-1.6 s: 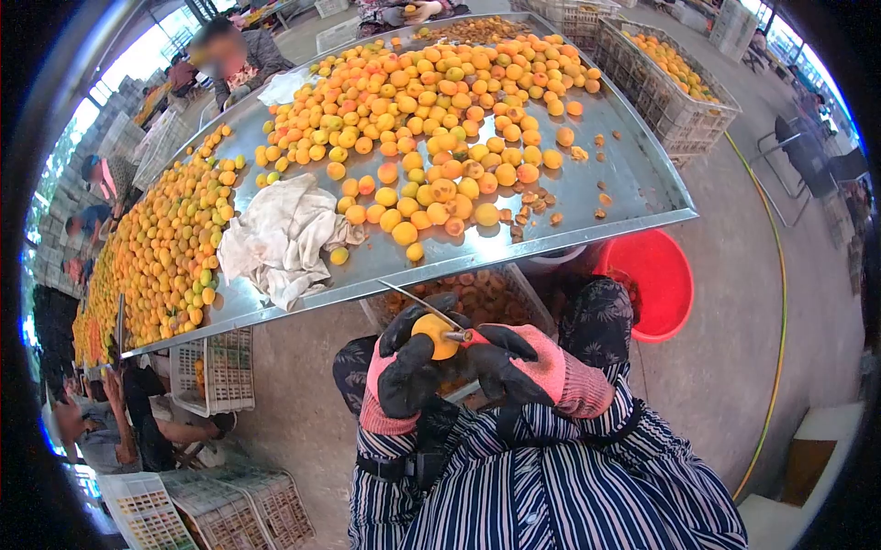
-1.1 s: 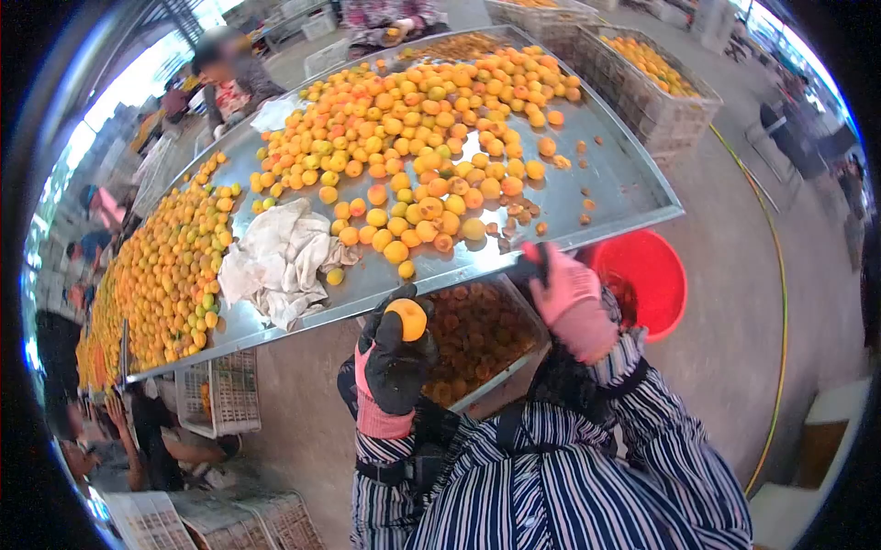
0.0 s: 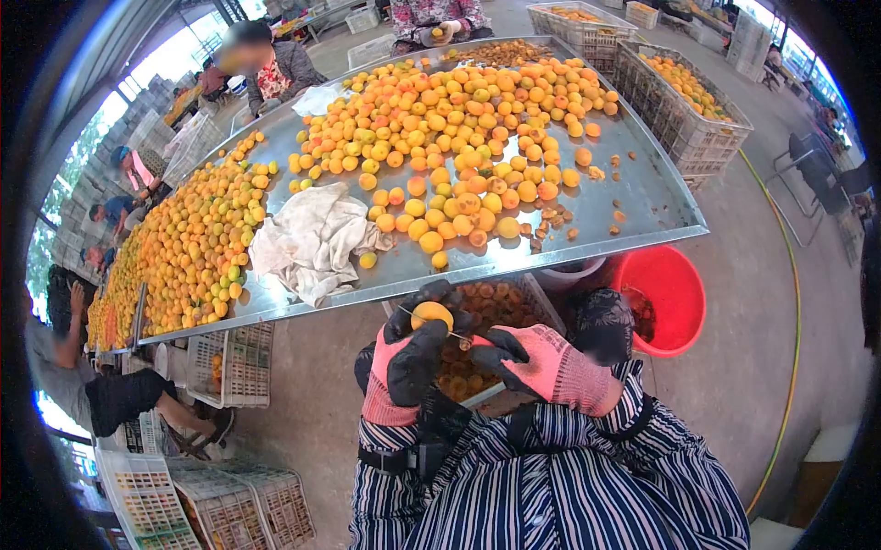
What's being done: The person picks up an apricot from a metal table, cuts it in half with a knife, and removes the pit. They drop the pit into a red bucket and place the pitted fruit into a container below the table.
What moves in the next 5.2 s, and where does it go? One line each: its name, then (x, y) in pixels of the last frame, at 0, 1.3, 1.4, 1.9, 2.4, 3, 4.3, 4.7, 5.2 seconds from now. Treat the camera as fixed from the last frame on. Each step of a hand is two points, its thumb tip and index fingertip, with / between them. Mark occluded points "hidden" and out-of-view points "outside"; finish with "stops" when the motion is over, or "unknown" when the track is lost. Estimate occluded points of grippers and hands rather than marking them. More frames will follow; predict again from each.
red-handled knife with curved blade: (464, 338) (445, 340) (442, 345) (439, 342) (517, 245) (488, 271) (455, 271) (450, 260) (519, 292)
orange apricot: (431, 319) (411, 321) (409, 322) (393, 306) (451, 295) hidden (466, 325) (478, 326) (462, 321)
left hand: (428, 314)/(437, 287) (418, 345)/(417, 320) (406, 329)/(411, 306) (362, 298)/(412, 279) (439, 289)/(446, 266) (512, 324)/(506, 298) (487, 330)/(469, 284) (454, 311)/(484, 289) (487, 312)/(503, 286)
right hand: (497, 363)/(484, 337) (471, 366)/(466, 331) (467, 367)/(463, 338) (470, 371)/(466, 331) (517, 281)/(514, 258) (497, 310)/(487, 284) (475, 284)/(463, 277) (468, 295)/(479, 267) (488, 310)/(484, 278)

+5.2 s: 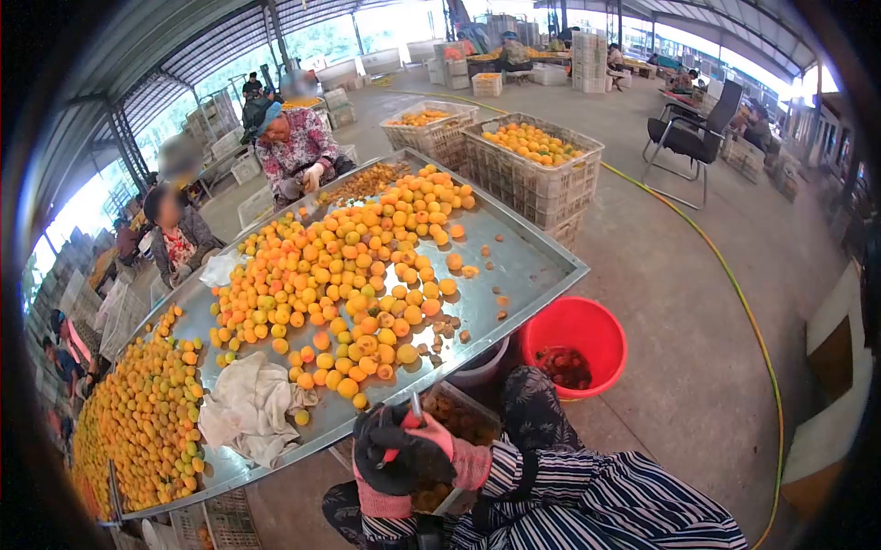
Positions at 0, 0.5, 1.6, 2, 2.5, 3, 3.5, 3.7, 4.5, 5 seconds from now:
red-handled knife with curved blade: (416, 412) (471, 405) (454, 398) (479, 350) (477, 332) (463, 318) (392, 360) (385, 359) (392, 406) (385, 461)
orange apricot: (383, 449) (373, 448) (395, 451) (404, 369) (417, 337) (403, 365) hidden hidden hidden hidden
yellow apricot: (406, 355) (406, 355) (406, 355) (406, 355) (406, 355) (406, 355) (392, 379) (385, 391) (357, 438) (351, 459)
left hand: (393, 438)/(398, 414) (387, 447)/(362, 426) (417, 455)/(391, 426) (427, 375)/(412, 354) (409, 320)/(418, 319) (401, 349)/(415, 357) (404, 434)/(410, 434) (378, 411)/(386, 402) (335, 450)/(331, 415) (312, 470)/(327, 434)
right hand: (396, 435)/(384, 411) (425, 434)/(409, 421) (422, 430)/(411, 431) (440, 357)/(422, 356) (440, 342)/(432, 324) (433, 321)/(431, 311) (409, 358)/(402, 336) (400, 366)/(394, 338) (421, 423)/(405, 400) (422, 477)/(399, 451)

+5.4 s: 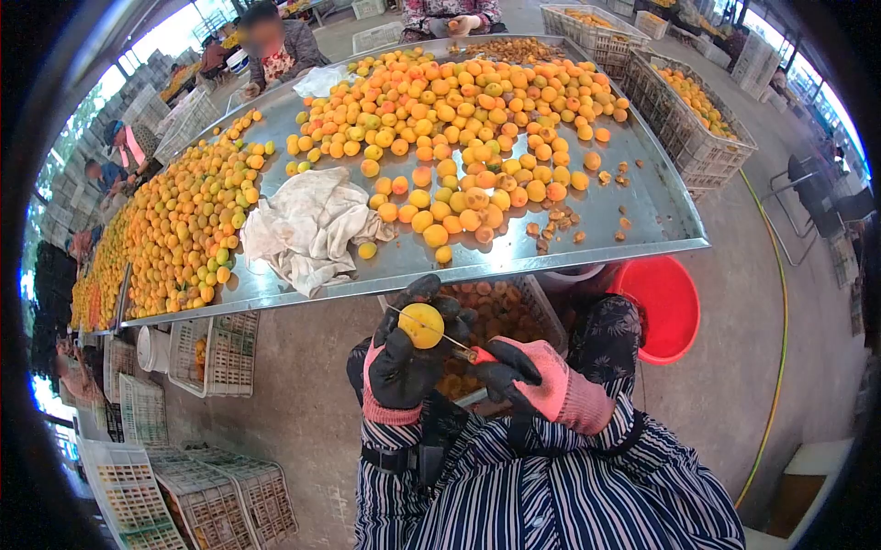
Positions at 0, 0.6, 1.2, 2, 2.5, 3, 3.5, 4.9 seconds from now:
red-handled knife with curved blade: (467, 352) (474, 327) (473, 332) (466, 323) (457, 330) (462, 345) (508, 293) (503, 261)
yellow apricot: (420, 326) (435, 301) (437, 303) (442, 301) (427, 299) (431, 310) (418, 295) hidden
left hand: (389, 330)/(428, 282) (423, 300)/(448, 267) (413, 289)/(451, 267) (436, 302)/(448, 275) (394, 288)/(455, 280) (410, 292)/(460, 286) (402, 284)/(434, 271) (499, 302)/(484, 293)
right hand: (505, 387)/(489, 346) (506, 367)/(502, 327) (501, 363)/(501, 321) (491, 353)/(489, 316) (482, 363)/(487, 319) (477, 379)/(464, 354) (512, 327)/(500, 310) (504, 298)/(498, 281)

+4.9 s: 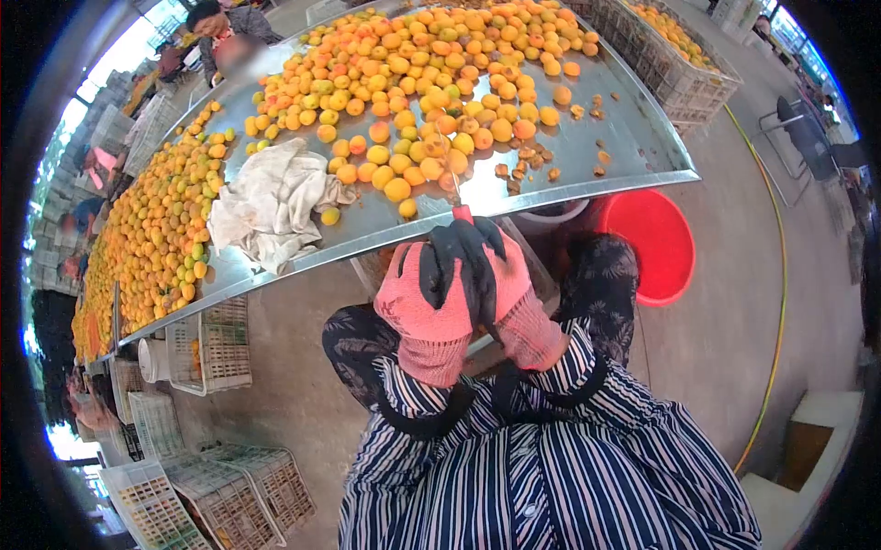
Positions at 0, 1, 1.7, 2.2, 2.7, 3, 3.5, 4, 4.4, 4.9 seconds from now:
red-handled knife with curved blade: (458, 205) (456, 223) (447, 200) (546, 251) (534, 277) (515, 293) (529, 268) (537, 273) (549, 284) (555, 298)
yellow apricot: hidden (445, 282) (434, 284) (422, 288) (412, 290) (422, 298) (440, 300) (449, 299) (458, 295) (462, 302)
left hand: (452, 250)/(435, 242) (397, 255)/(406, 249) (442, 273)/(444, 259) (447, 296)/(417, 246) (439, 293)/(396, 242) (443, 302)/(409, 249) (457, 290)/(438, 255) (476, 310)/(465, 258) (489, 309)/(478, 256) (486, 313)/(488, 266)
right hand: (464, 245)/(456, 228) (465, 267)/(455, 240) (466, 234)/(470, 199) (488, 260)/(462, 230) (469, 300)/(451, 278) (461, 300)/(447, 282) (475, 302)/(459, 283) (490, 303)/(475, 281) (499, 308)/(480, 290) (507, 324)/(488, 294)

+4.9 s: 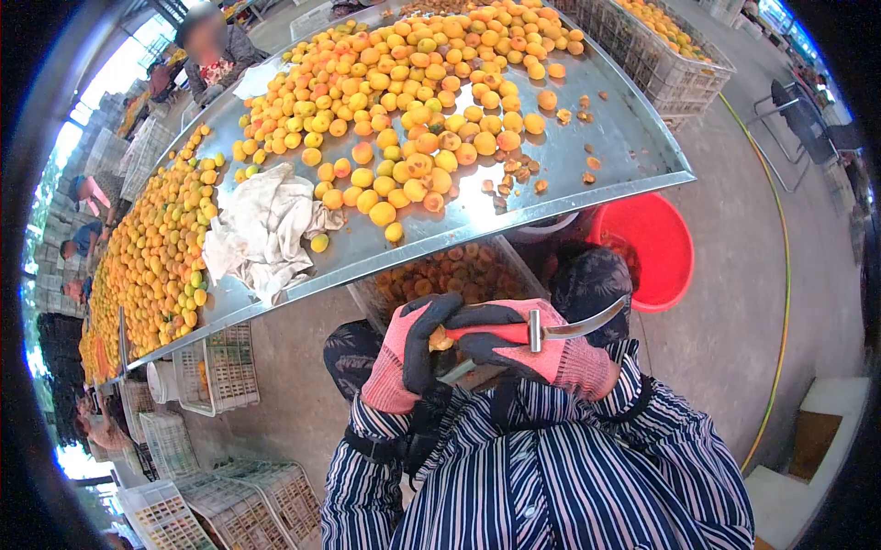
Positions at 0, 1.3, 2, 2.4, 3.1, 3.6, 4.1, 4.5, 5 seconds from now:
red-handled knife with curved blade: (534, 331) (558, 307) (542, 274) (573, 279) (581, 233) (566, 245) (571, 210) (595, 222) (550, 282)
yellow apricot: (440, 338) (454, 311) (428, 245) (439, 266) (468, 295) (482, 272) (492, 189) (480, 214) (454, 244)
left hand: (466, 347)/(464, 302) (487, 317)/(467, 282) (451, 241)/(418, 203) (461, 279)/(440, 219) (496, 311)/(497, 265) (504, 263)/(504, 246) (497, 178)/(500, 175) (463, 206)/(484, 187) (469, 233)/(453, 209)
right hand: (485, 360)/(465, 330) (503, 317)/(487, 294) (485, 280)/(467, 247) (509, 284)/(492, 249) (531, 270)/(514, 253) (518, 272)/(507, 250) (528, 212)/(519, 175) (543, 224)/(524, 203) (490, 280)/(485, 249)

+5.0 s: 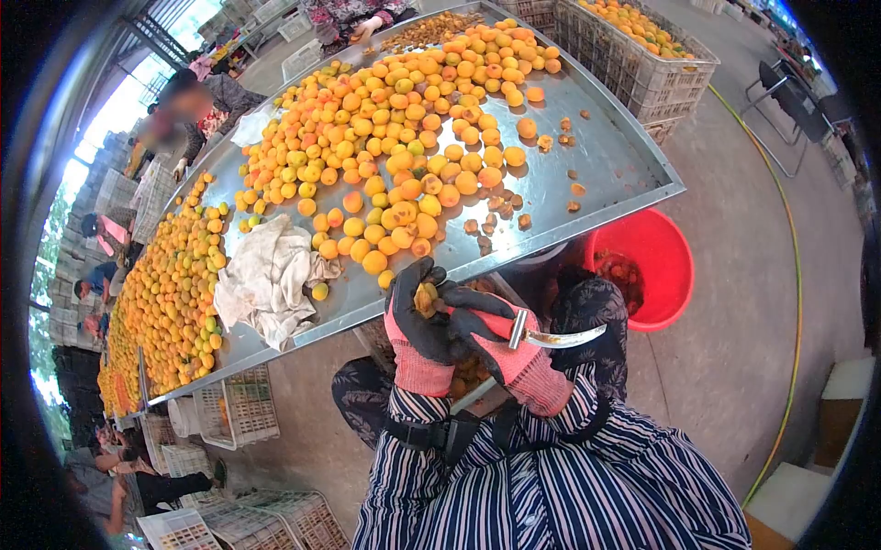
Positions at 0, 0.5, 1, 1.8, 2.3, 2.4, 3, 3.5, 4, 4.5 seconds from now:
red-handled knife with curved blade: (519, 330) (512, 327) (490, 320) (559, 264) (555, 236) (554, 234) (565, 236) (552, 214) (471, 282) (434, 323)
yellow apricot: (428, 300) (431, 309) (441, 290) (458, 261) (475, 268) (474, 264) (466, 238) (438, 267) (434, 349) (414, 354)
left hand: (439, 290)/(426, 265) (428, 294)/(442, 280) (438, 294)/(447, 289) (457, 244)/(470, 245) (484, 245)/(483, 242) (479, 241)/(476, 248) (458, 218)/(475, 208) (432, 237)/(456, 243) (448, 337)/(452, 312) (427, 355)/(429, 338)
right hand: (461, 333)/(455, 304) (465, 334)/(458, 301) (458, 334)/(458, 307) (514, 260)/(490, 254) (510, 261)/(494, 247) (512, 255)/(495, 243) (515, 231)/(495, 217) (518, 217)/(510, 208) (449, 302)/(439, 299) (425, 348)/(423, 332)

